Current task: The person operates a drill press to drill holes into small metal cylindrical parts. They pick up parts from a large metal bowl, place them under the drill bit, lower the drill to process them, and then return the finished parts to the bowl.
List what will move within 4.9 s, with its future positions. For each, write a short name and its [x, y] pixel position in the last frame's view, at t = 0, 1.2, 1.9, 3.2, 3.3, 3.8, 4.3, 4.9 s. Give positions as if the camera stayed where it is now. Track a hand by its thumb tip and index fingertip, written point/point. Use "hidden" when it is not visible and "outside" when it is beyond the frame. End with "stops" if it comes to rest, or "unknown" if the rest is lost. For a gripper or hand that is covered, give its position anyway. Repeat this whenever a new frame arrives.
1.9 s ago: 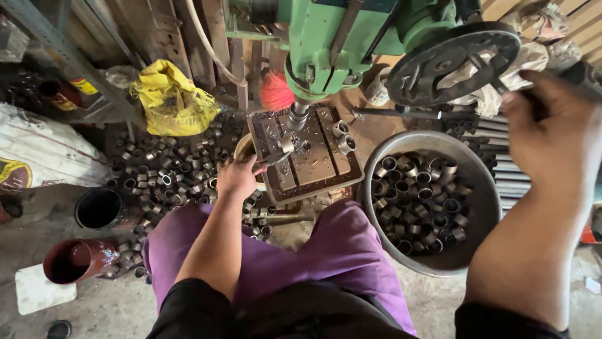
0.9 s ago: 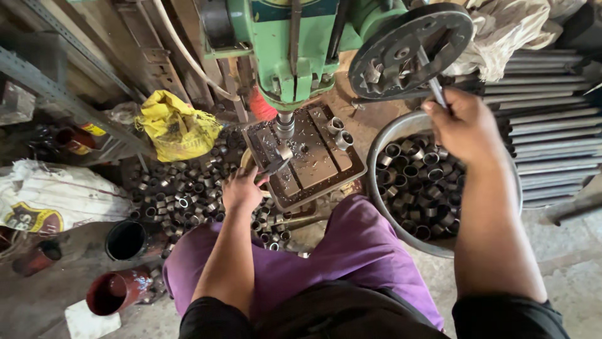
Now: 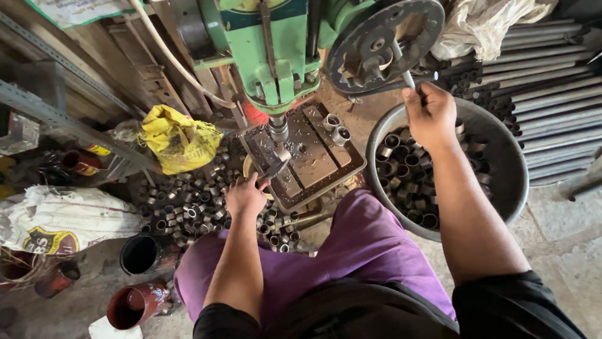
red-handled pliers: [270, 173] [274, 174] [275, 176] [274, 175] [277, 176] [258, 185] [223, 213] [254, 200]
drill press feed wheel with handles: [384, 46] [396, 39] [402, 50] [387, 41] [390, 49] stops
short metal sleeve: [282, 154] [286, 154] [287, 158] [286, 156] [289, 157] [273, 165] hidden hidden
left hand: [265, 181]/[256, 176] [270, 184]/[260, 181] [270, 184]/[260, 181] [271, 184]/[260, 180] [271, 189]/[262, 183] [245, 210]/[242, 195] [231, 225]/[228, 215] [246, 224]/[247, 211]
right hand: [404, 89]/[413, 108] [402, 67]/[389, 83] outside [459, 102]/[507, 75] [443, 110]/[525, 74] [435, 159]/[445, 139] [487, 188]/[489, 186] [483, 186]/[483, 182]

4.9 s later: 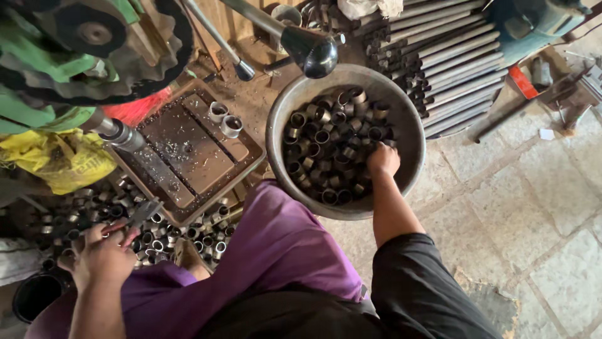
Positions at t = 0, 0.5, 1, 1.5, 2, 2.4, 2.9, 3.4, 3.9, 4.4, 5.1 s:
red-handled pliers: [134, 219] [189, 220] [192, 217] [209, 210] [202, 213] [151, 201] [153, 188] [152, 189] [153, 187] stops
drill press feed wheel with handles: [89, 36] [89, 36] [89, 36] [89, 36] [89, 36] [89, 36] [192, 20] [199, 17] [206, 20] [206, 17] [219, 13]
short metal sleeve: hidden [272, 169] [232, 192] [216, 189] [209, 190] [163, 179] [161, 165] stops
left hand: [129, 249]/[128, 234] [188, 235]/[188, 231] [182, 244]/[192, 232] [202, 244]/[207, 236] [193, 243]/[201, 238] [141, 221]/[132, 210] [147, 201]/[135, 200] [146, 200]/[135, 199] [146, 198]/[136, 199] stops
right hand: [374, 149]/[375, 145] [285, 166]/[277, 163] [237, 190]/[234, 165] [215, 206]/[205, 180] [211, 207]/[203, 177] [226, 159]/[224, 138] [249, 45]/[268, 43] [249, 69]/[246, 70] [233, 78]/[241, 88] [228, 67]/[244, 79] [227, 63]/[242, 83]

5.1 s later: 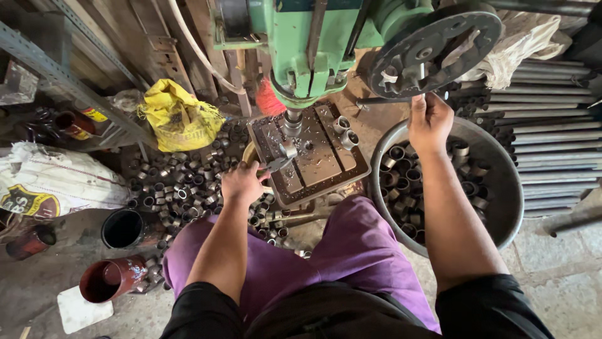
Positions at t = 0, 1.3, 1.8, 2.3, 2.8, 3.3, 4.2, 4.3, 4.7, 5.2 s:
red-handled pliers: [275, 166] [276, 166] [274, 165] [275, 165] [275, 167] [264, 169] [208, 190] [220, 186] [243, 184] [307, 203]
short metal sleeve: hidden hidden hidden hidden hidden hidden [493, 181] [494, 184] [428, 179] [351, 183]
left hand: [268, 174]/[257, 171] [267, 175]/[257, 171] [266, 175]/[256, 172] [266, 176]/[258, 171] [267, 177]/[259, 172] [254, 186]/[249, 166] [214, 208]/[206, 191] [215, 208]/[216, 193] [235, 202]/[233, 197] [293, 233]/[299, 223]
right hand: [416, 93]/[413, 112] [416, 24]/[414, 25] [441, 98]/[442, 92] [439, 120]/[441, 112] [429, 106]/[435, 99] [448, 129]/[541, 100] [481, 195]/[483, 186] [483, 191]/[484, 184] [441, 171]/[441, 168] [365, 178]/[360, 176]

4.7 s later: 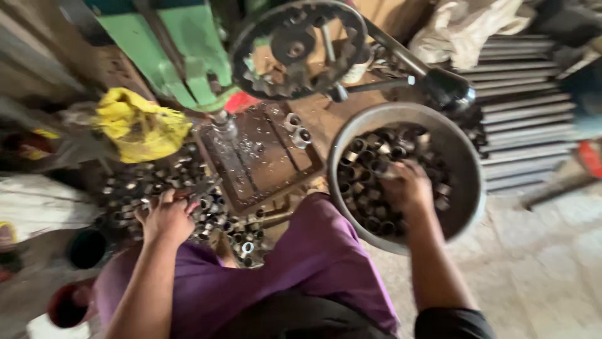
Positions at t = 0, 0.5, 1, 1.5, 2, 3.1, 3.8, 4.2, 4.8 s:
red-handled pliers: [198, 194] [264, 207] [265, 209] [237, 183] [234, 173] stops
drill press feed wheel with handles: [297, 50] [297, 50] [297, 50] [297, 50] [348, 50] [354, 46] [361, 46] [367, 43] [380, 40]
short metal sleeve: [388, 171] [302, 183] [286, 187] [252, 166] [247, 156] stops
left hand: [190, 213]/[188, 207] [251, 239]/[258, 228] [256, 232]/[259, 222] [219, 198]/[221, 186] [229, 182]/[220, 178] stops
right hand: [398, 163]/[400, 159] [315, 178]/[309, 176] [292, 187]/[297, 184] [320, 169]/[323, 151] [416, 74]/[424, 69] [359, 103]/[360, 102] [358, 99]/[359, 102] [357, 97]/[358, 100] [358, 79]/[355, 83]

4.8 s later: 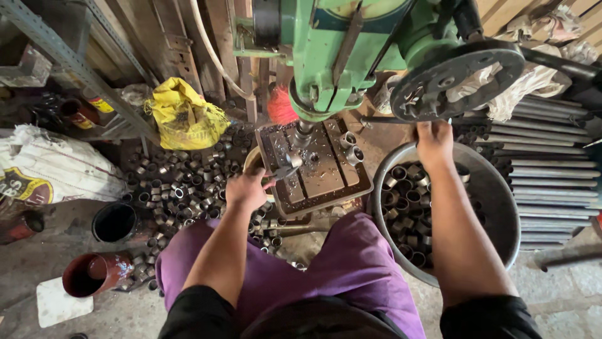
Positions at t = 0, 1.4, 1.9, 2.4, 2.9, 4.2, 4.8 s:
red-handled pliers: [279, 174] [278, 173] [276, 172] [266, 175] [227, 188] [314, 207] [309, 204]
drill press feed wheel with handles: [456, 82] [451, 85] [446, 83] [434, 82] stops
short metal sleeve: [294, 160] [293, 159] [292, 159] [284, 159] [243, 172] hidden hidden
short metal sleeve: hidden hidden hidden hidden hidden [369, 213] [335, 198]
left hand: [271, 182]/[263, 179] [271, 179]/[259, 175] [266, 183]/[259, 175] [251, 190]/[252, 174] [216, 206]/[217, 193] [294, 219]/[292, 216] [287, 223]/[296, 212]
right hand: [424, 112]/[418, 115] [446, 128]/[445, 129] [449, 134]/[465, 123] [471, 160]/[576, 152] [498, 211]/[506, 207] [371, 211]/[359, 192] [333, 206]/[322, 190]

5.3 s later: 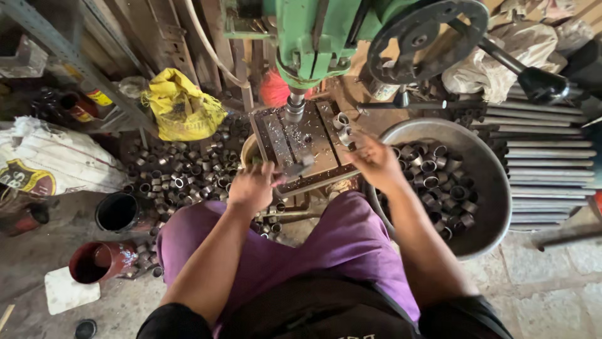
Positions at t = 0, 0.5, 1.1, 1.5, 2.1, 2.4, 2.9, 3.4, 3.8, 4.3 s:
red-handled pliers: [290, 173] [274, 156] [274, 155] [275, 156] [275, 155] [275, 154] [273, 153] [274, 152] [276, 153] [279, 153]
drill press feed wheel with handles: [427, 41] [438, 50] [434, 50] [435, 52] [428, 54] [423, 54] [421, 54] [419, 54] [426, 61] [428, 56]
short metal sleeve: [307, 160] [287, 143] [287, 141] [288, 142] [288, 140] [288, 139] [287, 138] [288, 139] stops
left hand: [280, 177]/[269, 169] [269, 162]/[261, 156] [269, 163]/[260, 156] [270, 161]/[260, 155] stops
right hand: [345, 155]/[349, 131] [521, 68]/[535, 56] [459, 94]/[456, 93] [429, 103]/[427, 97] [425, 102]/[425, 93] [422, 100]/[423, 93] [418, 97]/[420, 92] [424, 90]/[419, 101] [438, 38]/[427, 46] [459, 10]/outside

